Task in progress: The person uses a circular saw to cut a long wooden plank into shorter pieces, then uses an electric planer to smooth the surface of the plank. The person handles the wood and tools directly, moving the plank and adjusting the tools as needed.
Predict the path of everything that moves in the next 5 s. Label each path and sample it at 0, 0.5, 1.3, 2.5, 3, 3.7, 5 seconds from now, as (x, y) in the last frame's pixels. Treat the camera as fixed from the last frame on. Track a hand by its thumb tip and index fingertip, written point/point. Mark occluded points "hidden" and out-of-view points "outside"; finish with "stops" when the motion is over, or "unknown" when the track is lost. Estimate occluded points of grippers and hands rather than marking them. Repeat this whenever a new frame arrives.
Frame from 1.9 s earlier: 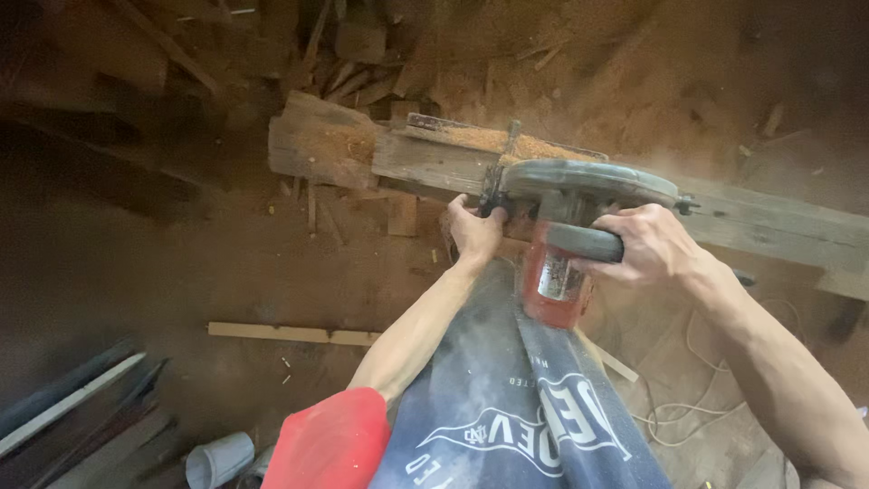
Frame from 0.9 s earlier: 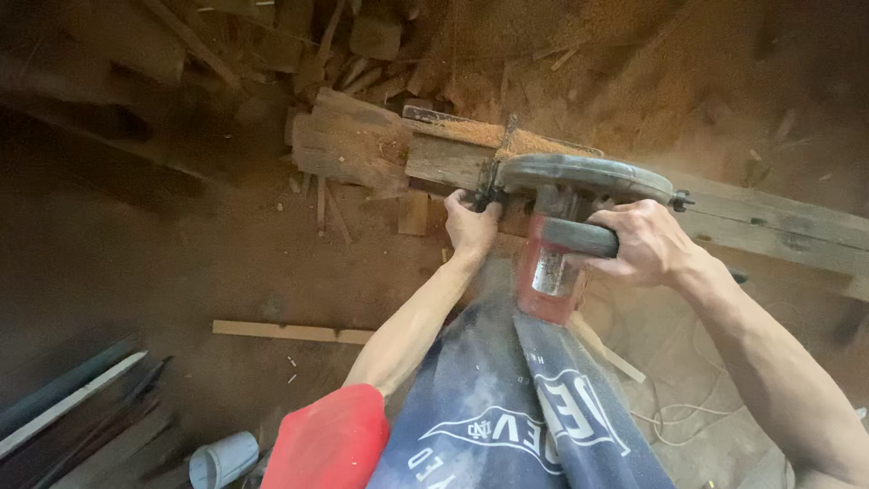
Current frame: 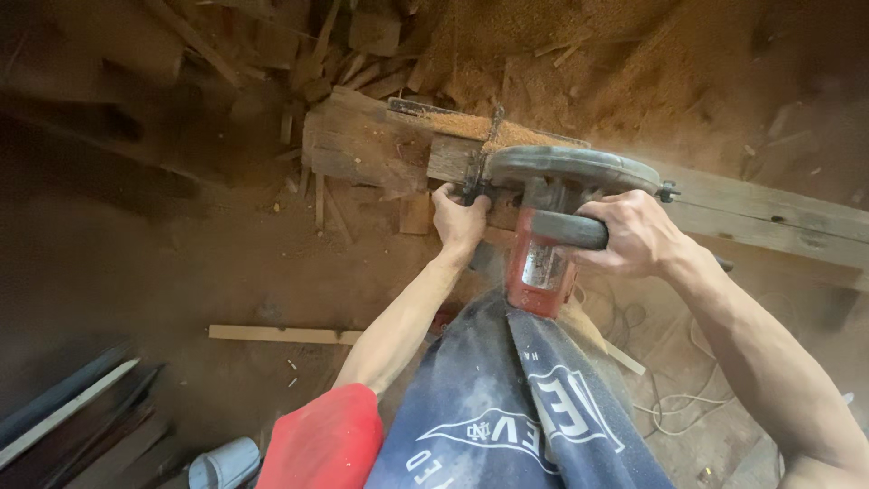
red and grey circular saw: (551, 212) (532, 212) (475, 201) (376, 173) (508, 182) outside outside
weathered wooden plank: (706, 205) (706, 205) (706, 205) (706, 205) (706, 205) (686, 190) (677, 146)
left hand: (483, 199)/(448, 187) (468, 197)/(434, 185) (419, 193)/(397, 178) (332, 164)/(327, 159) (357, 132)/(359, 92) (625, 198)/(610, 138) (667, 184)/(704, 156)
right hand: (569, 256)/(579, 229) (546, 254)/(557, 226) (482, 244)/(501, 227) (390, 208)/(381, 191) (536, 257)/(534, 216) outside outside

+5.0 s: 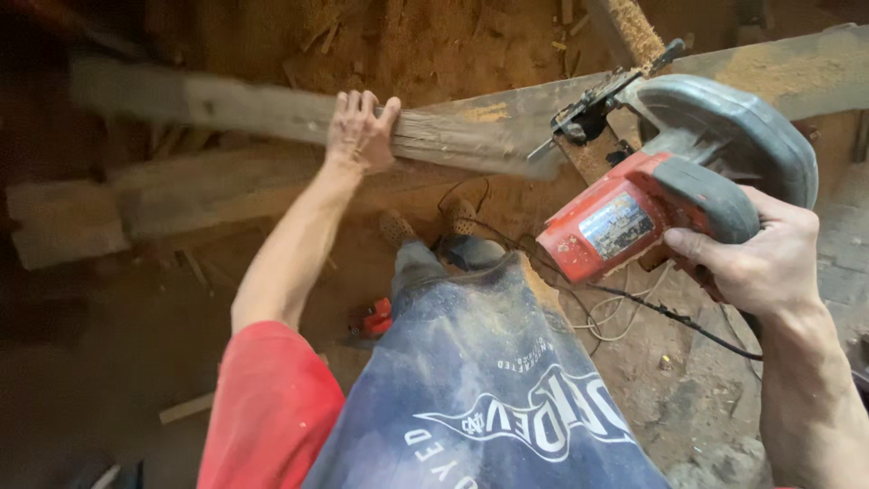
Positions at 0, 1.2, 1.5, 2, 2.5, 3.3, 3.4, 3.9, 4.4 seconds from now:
red and grey circular saw: (679, 177) (628, 136) (626, 137) (613, 138) (583, 149) (545, 162) (542, 165) (515, 171) (485, 179)
weathered wooden plank: (312, 120) (314, 171) stops
left hand: (379, 143)/(391, 105) (539, 170)/(507, 163) (543, 152)/(502, 161) (524, 161)/(479, 160) (504, 165)/(470, 169) (471, 176)/(448, 179) (467, 177)/(442, 181) (447, 184)/(419, 187) (423, 193)/(396, 193)
right hand: (671, 238)/(684, 211) (679, 184)/(654, 147) (695, 180)/(664, 142) (667, 168)/(659, 150) (630, 183)/(623, 157) (572, 199)/(577, 169) (568, 199)/(572, 171) (534, 205)/(541, 178) (504, 214)/(515, 188)

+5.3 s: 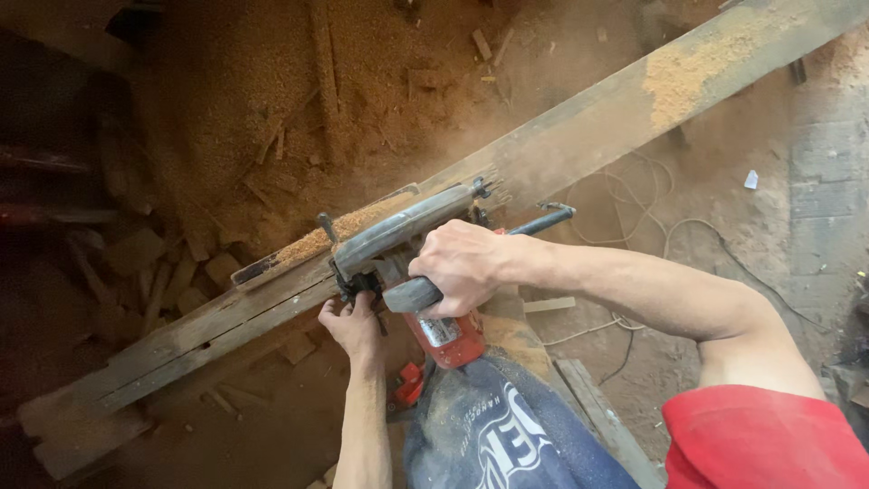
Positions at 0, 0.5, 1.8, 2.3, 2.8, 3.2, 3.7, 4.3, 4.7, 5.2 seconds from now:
red and grey circular saw: (410, 265) (410, 270) (396, 257) (388, 266) (356, 284) (339, 296) (303, 324) (268, 340) (265, 346) (249, 355)
left hand: (365, 289)/(334, 296) (363, 297)/(347, 299) (362, 282)/(338, 289) (350, 288)/(343, 289) (322, 306)/(317, 307) (312, 313)/(300, 313) (275, 339)/(269, 334) (250, 352)/(241, 350) (246, 350)/(230, 352) (226, 364)/(215, 363)
right hand: (425, 314)/(437, 283) (427, 322)/(437, 290) (414, 302)/(414, 270) (402, 316)/(397, 288) (370, 335)/(367, 304) (346, 353)/(342, 325) (310, 373)/(307, 357) (266, 394)/(262, 383) (255, 403)/(250, 388) (250, 406)/(241, 383)

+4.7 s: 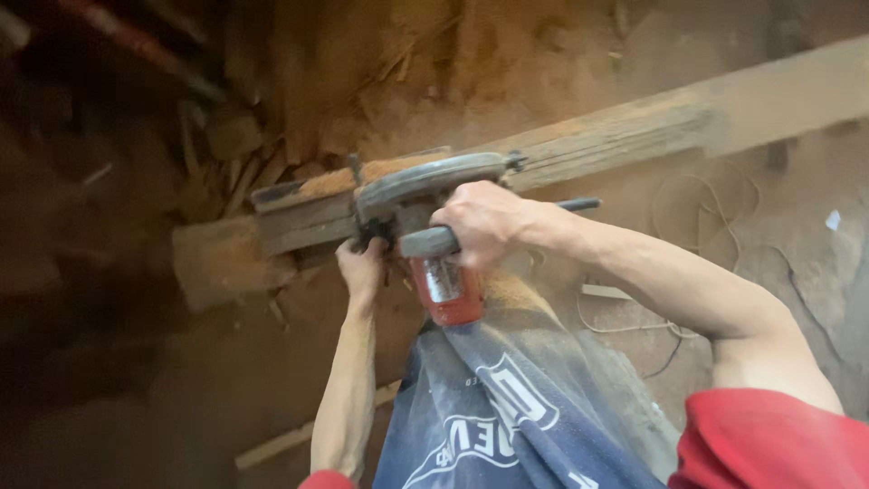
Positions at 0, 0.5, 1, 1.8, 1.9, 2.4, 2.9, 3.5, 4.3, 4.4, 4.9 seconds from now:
red and grey circular saw: (428, 224) (420, 225) (417, 240) (306, 252) (297, 251) (234, 269) (255, 236) (551, 141) (841, 72) (844, 52) outside
weathered wooden plank: (536, 156) (536, 156) (536, 156) (536, 156) (536, 156) (536, 156) (536, 156) (536, 156) (520, 173) (543, 166) (545, 153)
left hand: (379, 235)/(359, 235) (371, 237)/(349, 238) (367, 240)/(347, 237) (274, 264)/(262, 263) (265, 266)/(252, 265) (214, 283)/(209, 270) (171, 282)/(136, 277) (399, 220)/(388, 199) (484, 213)/(462, 169) (511, 206)/(489, 145) (533, 188)/(518, 138)
right hand: (456, 257)/(451, 243) (445, 261)/(439, 237) (424, 284)/(419, 261) (327, 289)/(314, 276) (314, 292)/(303, 277) (230, 316)/(221, 304) (320, 258)/(271, 249) (566, 188)/(547, 144) (856, 128)/(854, 74) (861, 106)/(856, 58) outside

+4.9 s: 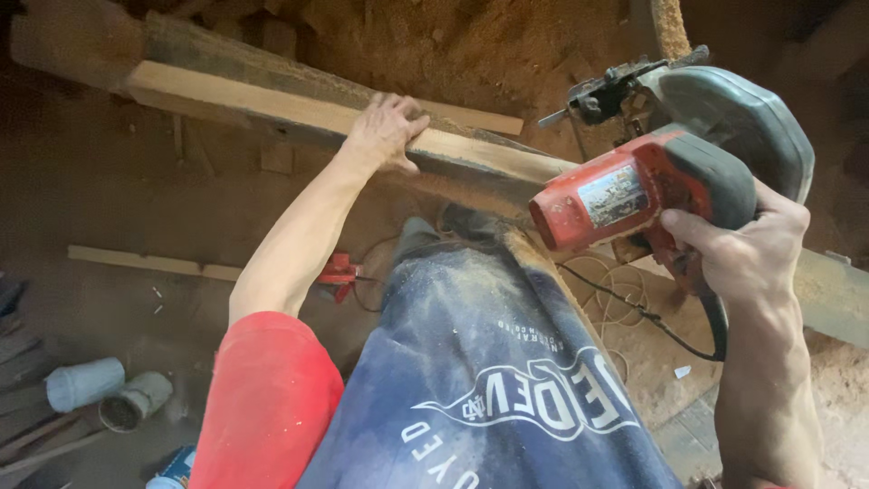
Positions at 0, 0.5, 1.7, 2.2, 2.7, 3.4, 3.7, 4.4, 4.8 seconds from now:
red and grey circular saw: (672, 163) (660, 191) (623, 264) (629, 248) (614, 239) (564, 230) (560, 231) (633, 255) (716, 243)
weathered wooden plank: (353, 129) (339, 121) (543, 267) (543, 267) (543, 267) (543, 267) (543, 267) (381, 139) (431, 155)
left hand: (410, 173)/(425, 119) (409, 141)/(426, 115) (560, 222)/(502, 180) (545, 220)/(495, 174) (532, 217)/(490, 173) (491, 206)/(454, 166) (491, 205)/(452, 166) (402, 113)/(359, 140) (490, 147)/(443, 172)
right hand: (666, 215)/(680, 168) (659, 240)/(677, 197) (651, 319)/(641, 282) (658, 300)/(660, 280) (644, 292)/(641, 272) (591, 277)/(588, 257) (583, 277)/(583, 255) (656, 304)/(644, 265) (728, 292)/(744, 262)

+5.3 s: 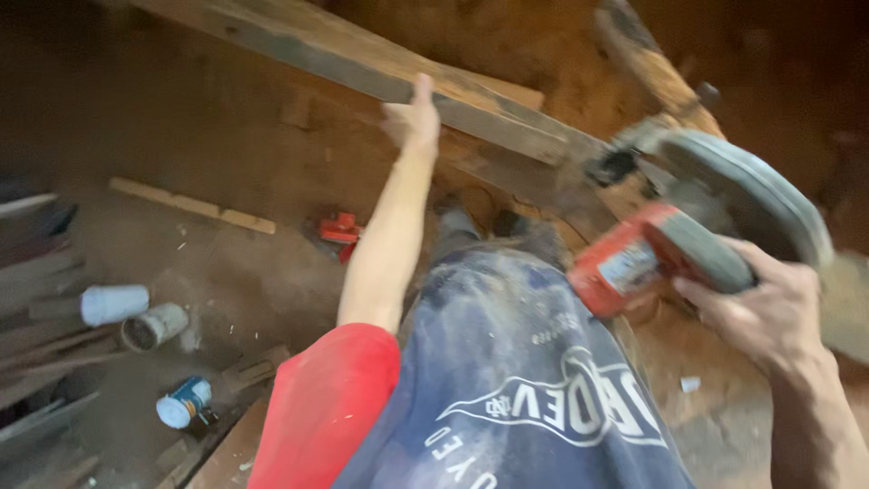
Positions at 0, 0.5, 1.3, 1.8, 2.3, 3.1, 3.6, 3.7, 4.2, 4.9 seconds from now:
red and grey circular saw: (686, 224) (603, 229) (589, 219) (566, 210) (545, 203) (517, 193) (506, 187) (502, 186) (480, 180) (456, 170)
weathered wooden plank: (373, 75) (343, 71) stops
left hand: (423, 72)/(388, 105) (544, 194)/(496, 150) (520, 187)/(482, 140) (498, 177)/(473, 135) (485, 173)/(446, 130) (462, 161)/(427, 123) (451, 159)/(422, 122) (448, 157)/(418, 121) (430, 154)/(397, 116) (406, 148)/(387, 111)
right hand: (682, 284)/(704, 242) (629, 288)/(618, 241) (609, 264)/(609, 240) (581, 252)/(581, 233) (565, 247)/(559, 224) (531, 234)/(533, 211) (514, 228)/(519, 204) (511, 229)/(516, 204) (487, 223)/(491, 197) (455, 208)/(459, 185)

